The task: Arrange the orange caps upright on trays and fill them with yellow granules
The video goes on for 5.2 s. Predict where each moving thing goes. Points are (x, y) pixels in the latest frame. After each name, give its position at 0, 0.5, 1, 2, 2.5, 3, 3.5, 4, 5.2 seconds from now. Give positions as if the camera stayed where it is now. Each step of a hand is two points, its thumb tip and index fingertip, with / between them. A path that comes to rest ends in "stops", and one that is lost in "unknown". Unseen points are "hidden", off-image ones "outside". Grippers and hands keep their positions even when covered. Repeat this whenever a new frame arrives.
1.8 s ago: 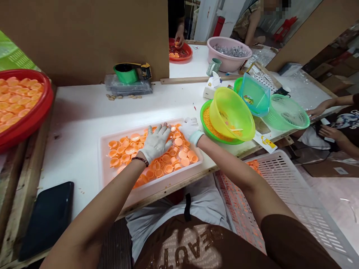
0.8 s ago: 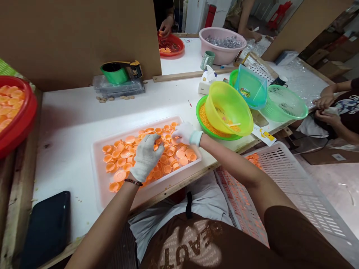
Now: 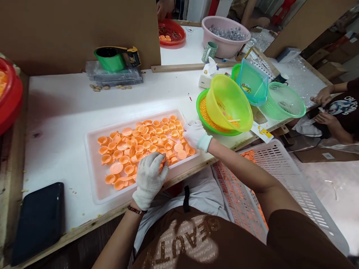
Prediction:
small bunch of orange caps: (163, 161) (161, 163) (161, 163) (160, 163) (161, 162) (160, 163) (160, 164) (153, 166) hidden
left hand: (164, 162)/(165, 157) (162, 161)/(163, 156) (164, 161)/(163, 155) (163, 161)/(162, 155) (163, 161)/(162, 156) (163, 161)/(162, 156) (161, 163)/(161, 156) (157, 162)/(156, 157) (177, 158)/(175, 160)
right hand: (188, 138)/(188, 138) (173, 137)/(177, 138) (179, 147)/(181, 145) (185, 137)/(187, 137) (189, 147)/(189, 144) (188, 146)/(189, 147) (181, 154)/(185, 152) (180, 155)/(183, 153) (184, 137)/(186, 138)

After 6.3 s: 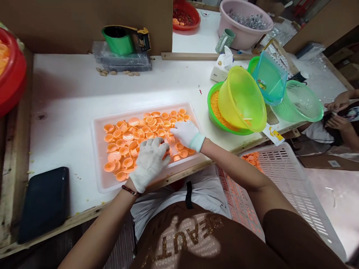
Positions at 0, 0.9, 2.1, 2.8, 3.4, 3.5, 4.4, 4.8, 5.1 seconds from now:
small bunch of orange caps: hidden (138, 170) hidden hidden hidden hidden hidden (120, 141) (118, 131)
left hand: (167, 153)/(166, 149) (143, 166)/(143, 165) (152, 156)/(151, 157) (148, 153)/(150, 153) (164, 158)/(162, 160) (162, 157)/(161, 160) (158, 160)/(158, 160) (121, 141)/(121, 135) (118, 134)/(118, 129)
right hand: (178, 134)/(177, 135) (168, 144)/(168, 144) (171, 134)/(173, 136) (172, 148)/(173, 151) (172, 147)/(171, 149) (171, 149)/(171, 150) (171, 146)/(171, 147) (158, 123)/(151, 124) (151, 114)/(151, 117)

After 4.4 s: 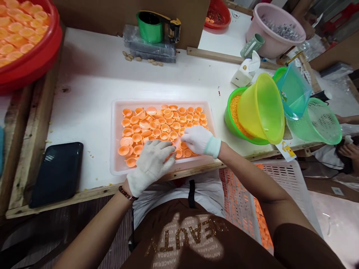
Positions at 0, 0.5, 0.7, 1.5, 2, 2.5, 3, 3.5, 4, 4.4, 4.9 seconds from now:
small bunch of orange caps: hidden (140, 127) (138, 117) (132, 137) (127, 152) (115, 148) (101, 143) (99, 143) stops
left hand: (172, 153)/(172, 152) (140, 127)/(141, 121) (137, 120)/(138, 115) (140, 116)/(142, 117) (120, 153)/(122, 152) (123, 157)/(122, 154) (96, 146)/(94, 142) (110, 142)/(107, 140) (120, 142)/(117, 144) (128, 124)/(127, 122) (137, 117)/(138, 110)
right hand: (185, 141)/(184, 143) (177, 116)/(169, 116) (171, 106)/(170, 109) (164, 116)/(163, 114) (149, 137)/(145, 140) (150, 158)/(151, 159) (149, 142)/(144, 145) (141, 139)/(140, 140) (144, 134)/(146, 134) (149, 138)/(150, 141) (158, 117)/(156, 119)

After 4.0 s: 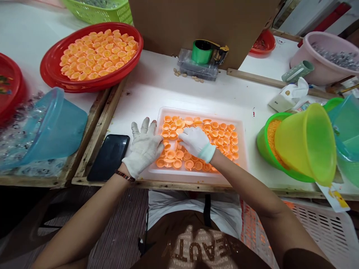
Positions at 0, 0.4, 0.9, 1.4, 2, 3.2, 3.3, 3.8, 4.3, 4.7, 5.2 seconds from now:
left hand: (162, 142)/(159, 143) (173, 129)/(171, 126) (180, 124)/(183, 118) (180, 123)/(181, 122) (179, 137)/(177, 136) (183, 125)/(180, 129) (183, 124)/(181, 125) (175, 144)/(174, 138) (181, 140)/(178, 139) (182, 138)/(181, 140) (185, 134)/(184, 136)
right hand: (182, 140)/(183, 140) (185, 144)/(184, 147) (196, 126)/(193, 128) (199, 130)/(195, 132) (198, 122)/(197, 123) (210, 125)/(204, 118) (205, 128)/(201, 122) (182, 133)/(183, 138) (208, 130)/(202, 134) (211, 121)/(204, 123) (222, 120)/(214, 119)

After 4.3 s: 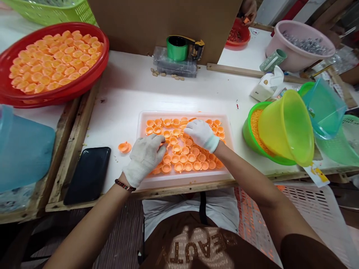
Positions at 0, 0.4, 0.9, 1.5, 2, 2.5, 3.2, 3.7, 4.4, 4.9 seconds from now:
left hand: (164, 144)/(162, 143) (165, 142)/(165, 144) (168, 138)/(168, 140) (180, 133)/(182, 132) (186, 134)/(188, 132) (162, 151)/(158, 150) (156, 140)/(156, 138) (153, 165)/(152, 165) (152, 162)/(151, 165) (156, 160)/(156, 159)
right hand: (192, 130)/(187, 134) (194, 121)/(188, 123) (205, 118)/(197, 117) (193, 121)/(193, 122) (195, 119)/(194, 122) (190, 130)/(188, 133) (182, 142)/(174, 144) (175, 149)/(169, 151) (169, 139)/(166, 143) (214, 98)/(209, 95)

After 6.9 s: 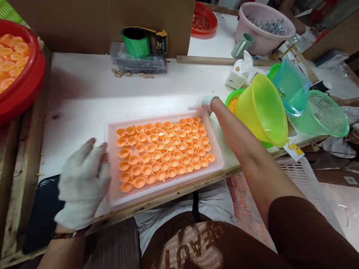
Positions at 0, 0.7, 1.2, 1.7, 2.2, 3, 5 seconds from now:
small bunch of orange caps: (99, 162) (119, 149) (125, 150) hidden hidden hidden hidden
left hand: (110, 161)/(113, 146) (122, 156)/(108, 138) (122, 163)/(117, 155) (121, 168)/(121, 166) (143, 166)/(137, 147) (181, 159)/(182, 143) (171, 139)/(169, 132)

